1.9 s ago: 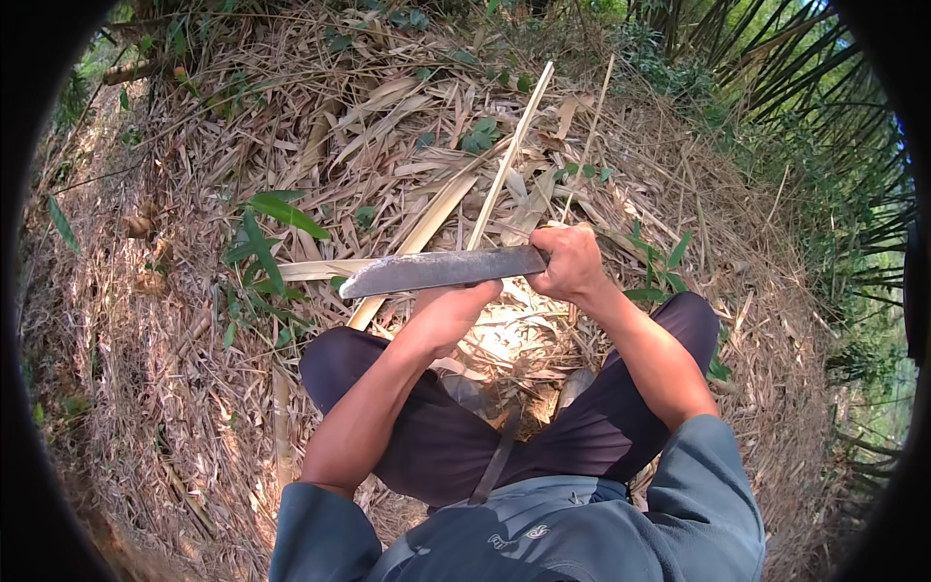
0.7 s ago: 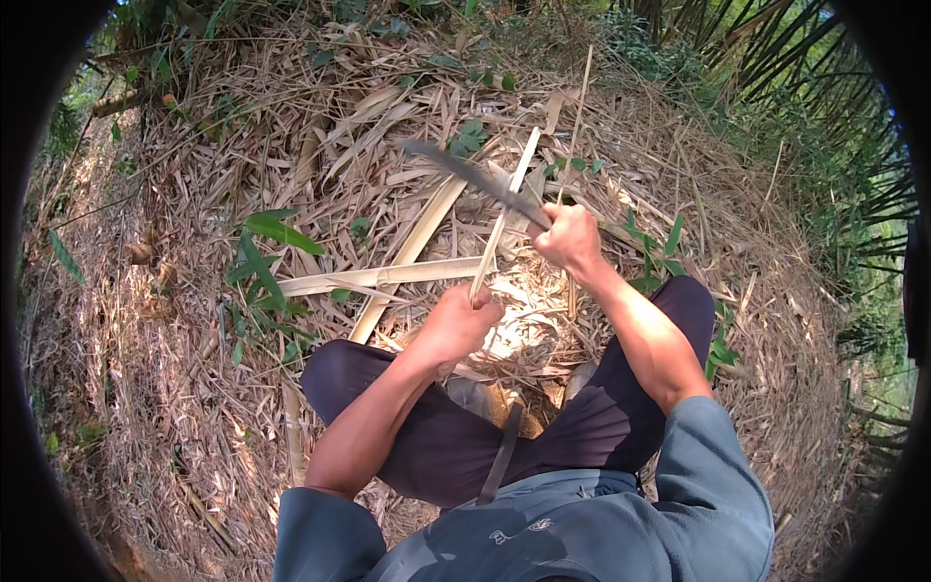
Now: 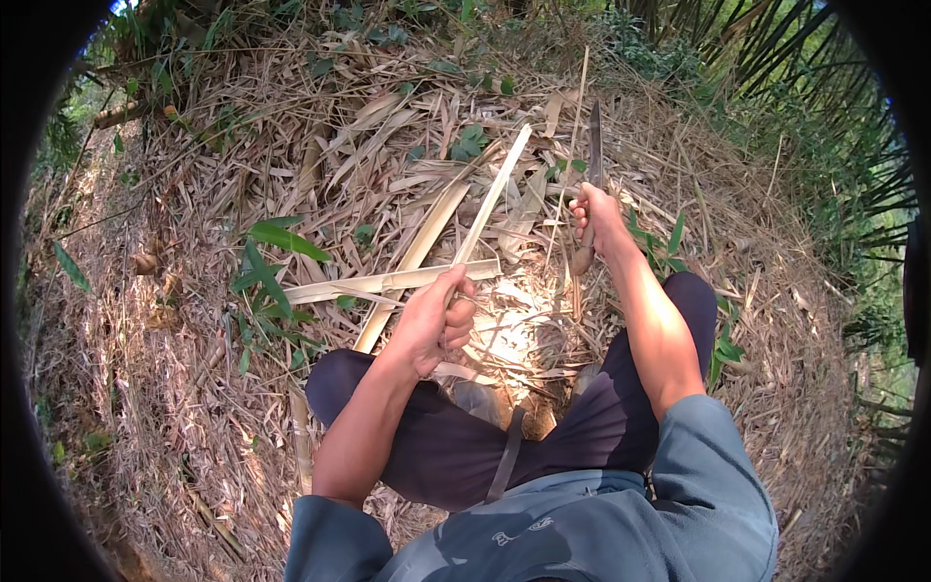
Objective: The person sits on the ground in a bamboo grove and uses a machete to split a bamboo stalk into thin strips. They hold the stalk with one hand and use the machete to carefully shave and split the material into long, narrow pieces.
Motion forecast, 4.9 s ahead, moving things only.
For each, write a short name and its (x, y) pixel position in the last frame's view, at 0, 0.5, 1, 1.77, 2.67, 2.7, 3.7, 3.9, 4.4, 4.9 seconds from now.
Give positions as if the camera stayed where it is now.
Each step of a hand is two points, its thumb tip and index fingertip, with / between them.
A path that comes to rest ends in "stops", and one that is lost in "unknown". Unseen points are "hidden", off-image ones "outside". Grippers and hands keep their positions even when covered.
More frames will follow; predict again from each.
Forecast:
machete with wooden handle: (595, 172) (524, 190) (455, 263) (445, 240) (467, 218) (477, 195) (582, 132) (522, 145) (576, 164) (570, 171)
long pale bamboo strip: (480, 221) (430, 196) (297, 168) (280, 173) (467, 174) (463, 176) (480, 222) (481, 221) (513, 324) (501, 299)
left hand: (462, 271)/(470, 291) (428, 235)/(451, 231) (325, 217)/(365, 188) (310, 218)/(340, 199) (439, 248)/(459, 272) (441, 246)/(459, 271) (459, 265)/(485, 259) (476, 268)/(495, 257) (517, 315)/(526, 312) (493, 293)/(514, 297)
right hand: (581, 191)/(577, 202) (541, 230)/(545, 255) (524, 318)/(542, 349) (513, 303)/(528, 312) (524, 240)/(545, 239) (531, 230)/(551, 232) (578, 187)/(584, 202) (545, 212)/(554, 226) (565, 197)/(560, 215) (557, 203)/(552, 222)

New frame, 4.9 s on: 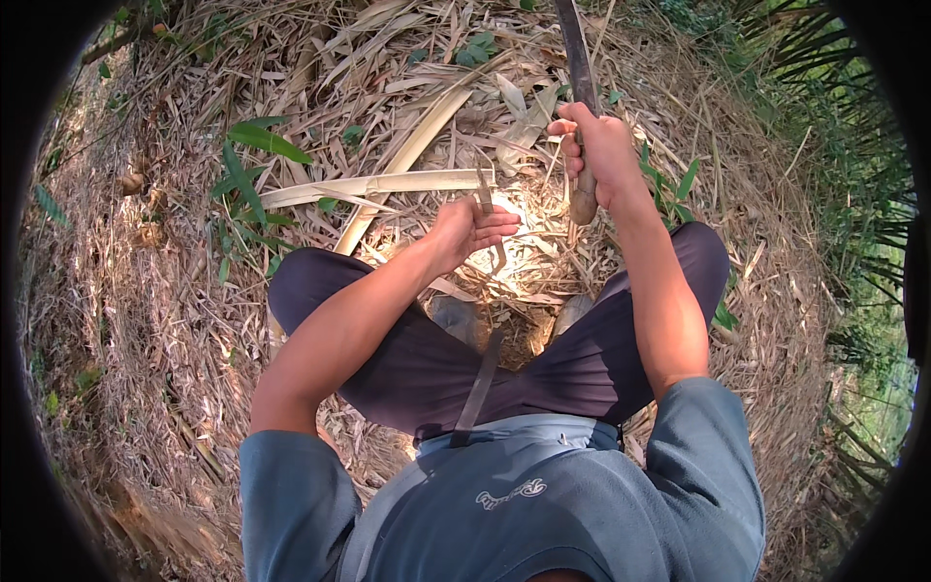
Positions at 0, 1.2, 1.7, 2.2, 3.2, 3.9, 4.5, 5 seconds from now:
machete with wooden handle: (582, 80) (465, 158) (474, 170) (496, 185) (473, 204) (475, 201) (488, 230) (482, 247)
long pale bamboo strip: (489, 211) (493, 206) (486, 232) (497, 196) (490, 183) (480, 215) (475, 210) (461, 215)
left hand: (481, 203)/(503, 211) (502, 207)/(484, 221) (449, 208)/(445, 210) (523, 96)/(493, 52) (501, 89)/(481, 86) (475, 207)/(466, 205) (471, 210)/(455, 207) (463, 224)/(446, 219)
right hand: (563, 111)/(555, 132) (497, 207)/(519, 211) (508, 215)/(523, 224) (518, 223)/(532, 236) (507, 257)/(520, 261) (498, 252)/(508, 252) (502, 270)/(510, 269) (510, 277)/(510, 276)

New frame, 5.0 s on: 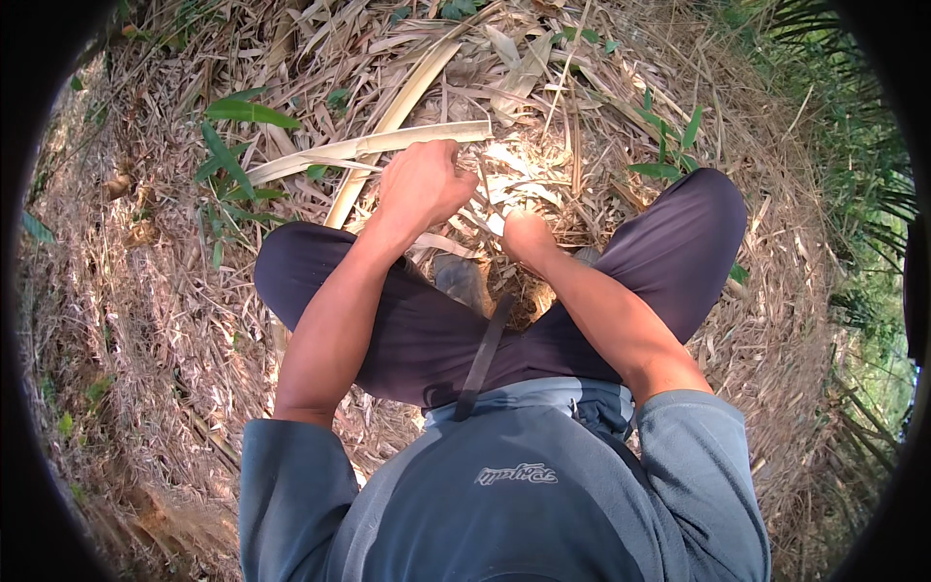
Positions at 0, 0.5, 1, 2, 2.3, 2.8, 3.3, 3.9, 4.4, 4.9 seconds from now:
machete with wooden handle: (483, 201) (473, 185) (484, 183) (546, 71) (565, 67) (549, 78) (491, 8) (402, 148) (413, 107) (415, 138)
long pale bamboo strip: (460, 166) (437, 158) (390, 87) (385, 78) (398, 33) (409, 37) (461, 39) (493, 39) (492, 39) (490, 63)
left hand: (462, 174)/(443, 172) (441, 172)/(423, 169) (310, 107)/(301, 118) (228, 72)/(248, 65) (392, 65)/(403, 58) (435, 73)/(454, 65) (458, 102)/(481, 78) (515, 139)/(495, 84) (517, 144)/(490, 106) (501, 161)/(482, 137)
right hand: (514, 231)/(514, 230) (510, 227)/(514, 226) (508, 214)/(517, 212) (522, 116)/(528, 124) (527, 109)/(533, 115) (540, 126)/(545, 116) (555, 77)/(577, 79) (511, 138)/(521, 118) (516, 110)/(530, 95) (517, 121)/(530, 107)

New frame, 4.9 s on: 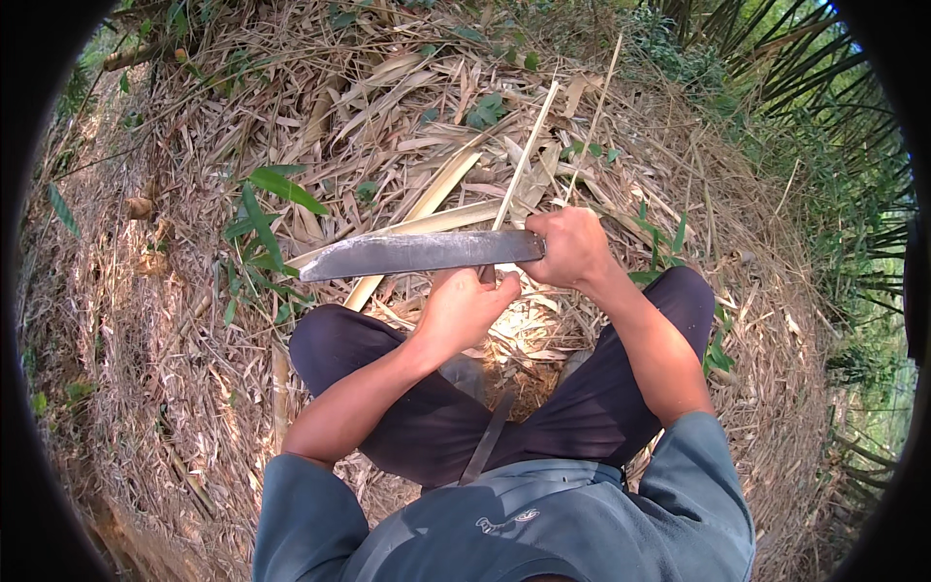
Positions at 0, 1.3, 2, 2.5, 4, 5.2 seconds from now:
machete with wooden handle: (441, 250) (549, 119) (550, 163) (456, 211) (560, 127) (554, 203)
long pale bamboo strip: (511, 192) (490, 212) (436, 168) (479, 175) (506, 204) (382, 185)
left hand: (514, 279)/(499, 256) (483, 290)/(483, 251) (420, 217)/(442, 202) (465, 245)/(471, 225) (474, 276)/(495, 247) (442, 188)/(473, 184)
right hand: (528, 242)/(539, 229) (565, 195)/(572, 204) (544, 220)/(527, 222) (526, 233)/(530, 226) (565, 177)/(561, 187) (526, 206)/(515, 223)

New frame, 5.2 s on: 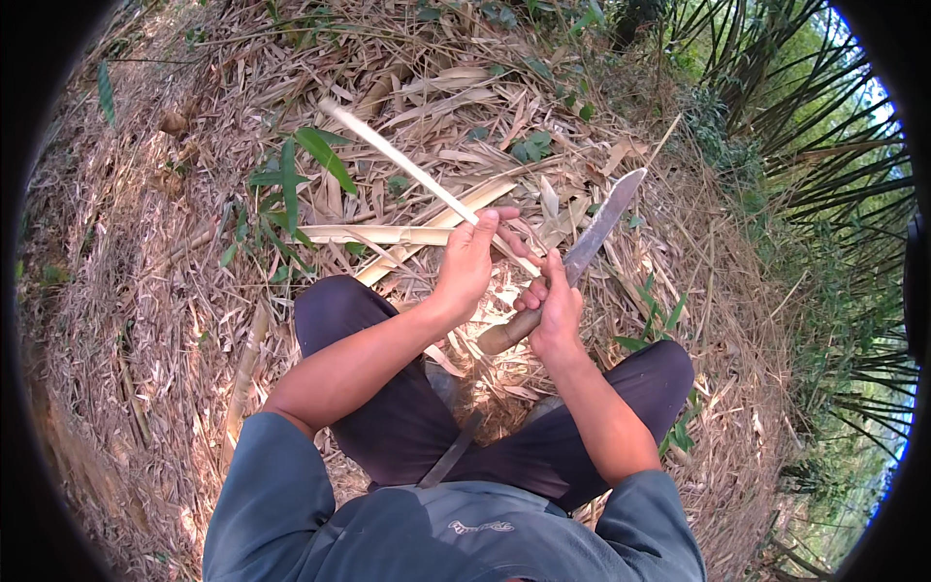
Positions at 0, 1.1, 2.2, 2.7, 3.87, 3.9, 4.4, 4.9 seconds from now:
machete with wooden handle: (579, 255) (524, 203) (522, 209) (514, 212) (531, 304) (529, 307) (551, 240) (505, 197)
long pale bamboo strip: (432, 186) (516, 218) (521, 216) (522, 234) (478, 188) (477, 187) (471, 165) (533, 208)
left hand: (487, 209)/(513, 214) (484, 252)/(499, 267) (489, 252)/(494, 273) (492, 261)/(495, 281) (481, 220)/(486, 223) (479, 219)/(485, 222) (462, 209)/(479, 213) (500, 253)/(510, 262)
right hand: (553, 250)/(538, 262) (545, 246)/(560, 250) (550, 248)/(565, 255) (560, 243)/(568, 253) (530, 284)/(526, 285) (526, 288)/(522, 290) (536, 269)/(531, 268) (538, 262)/(553, 268)

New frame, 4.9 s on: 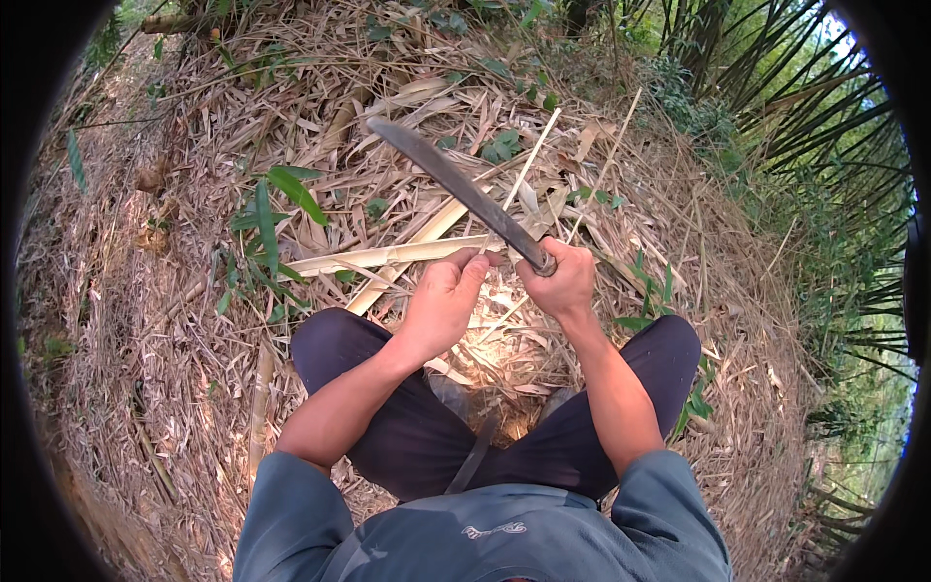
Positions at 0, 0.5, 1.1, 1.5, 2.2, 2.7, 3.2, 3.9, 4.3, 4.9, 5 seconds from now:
machete with wooden handle: (477, 202) (444, 249) (474, 216) (598, 206) (446, 235) (465, 237) (560, 165) (448, 236) (458, 235) (499, 183) (591, 199)
long pale bamboo strip: (505, 208) (502, 221) (507, 217) (529, 239) (492, 205) (485, 225) (499, 242) (491, 220) (495, 224) (494, 236) (511, 223)
left hand: (480, 258)/(492, 265) (474, 270)/(479, 283) (473, 279)/(480, 296) (491, 281)/(501, 298) (465, 241)/(481, 260) (466, 251)/(477, 269) (470, 265)/(482, 284) (463, 249)/(471, 273) (464, 256)/(470, 280) (468, 264)/(472, 290) (474, 259)/(482, 285)
right hand: (521, 260)/(537, 263) (505, 272)/(521, 266) (531, 252)/(541, 255) (576, 233)/(576, 246) (520, 258)/(536, 257) (529, 263)/(538, 257) (559, 236)/(565, 232) (523, 263)/(537, 259) (533, 257)/(540, 252) (549, 234)/(555, 233) (576, 225)/(579, 236)

